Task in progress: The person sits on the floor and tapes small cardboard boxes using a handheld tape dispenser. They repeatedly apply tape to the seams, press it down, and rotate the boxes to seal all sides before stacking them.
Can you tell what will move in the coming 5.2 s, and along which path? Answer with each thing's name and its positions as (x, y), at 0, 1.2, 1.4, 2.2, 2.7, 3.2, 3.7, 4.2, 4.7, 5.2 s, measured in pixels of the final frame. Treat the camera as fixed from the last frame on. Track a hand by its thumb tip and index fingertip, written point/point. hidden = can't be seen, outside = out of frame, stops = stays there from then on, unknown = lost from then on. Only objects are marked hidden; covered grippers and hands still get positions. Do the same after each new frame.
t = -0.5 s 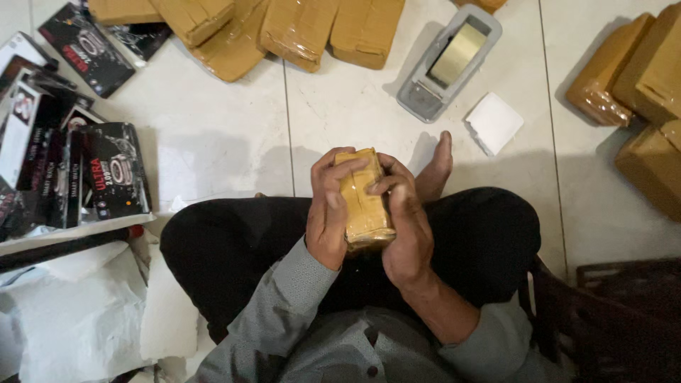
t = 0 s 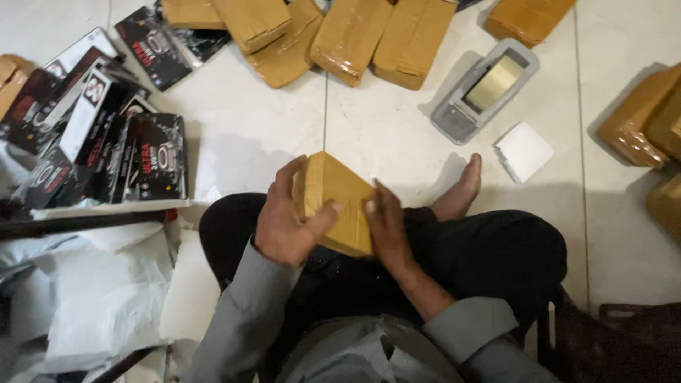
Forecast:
tape-wrapped brown cardboard box: (337, 204) (363, 143) (367, 151) (379, 144) (372, 136) (372, 126) (381, 117) (373, 119) (356, 151) (361, 158)
left hand: (334, 207)/(297, 161) (310, 142)/(328, 137) (325, 152)/(320, 140) (302, 143)/(317, 125) (268, 126)/(271, 128) (335, 156)/(320, 129) (341, 168)/(330, 135) (333, 166)/(326, 128) (352, 116)/(333, 127) (311, 121)/(310, 142)
right hand: (372, 201)/(378, 180) (484, 135)/(417, 124) (442, 143)/(420, 122) (414, 159)/(443, 102) (434, 139)/(454, 123) (379, 104)/(393, 70) (327, 130)/(333, 98) (354, 117)/(363, 84) (364, 135)/(383, 119) (419, 139)/(401, 140)

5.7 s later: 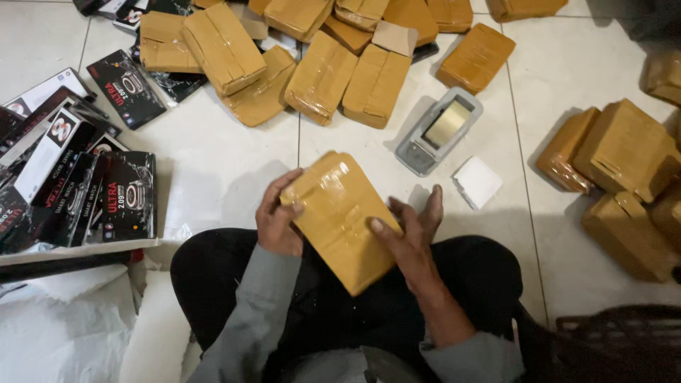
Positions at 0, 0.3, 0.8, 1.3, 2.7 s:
tape-wrapped brown cardboard box: (343, 221) (348, 265) (389, 237) (537, 163) (654, 183)
left hand: (299, 209)/(295, 172) (340, 256)/(288, 208) (325, 245)/(293, 218) (368, 257)/(343, 242) (353, 257)/(336, 254)
right hand: (376, 221)/(391, 204) (375, 265)/(383, 253) (414, 256)/(430, 239) (572, 187)/(551, 183) (454, 202)/(484, 159)

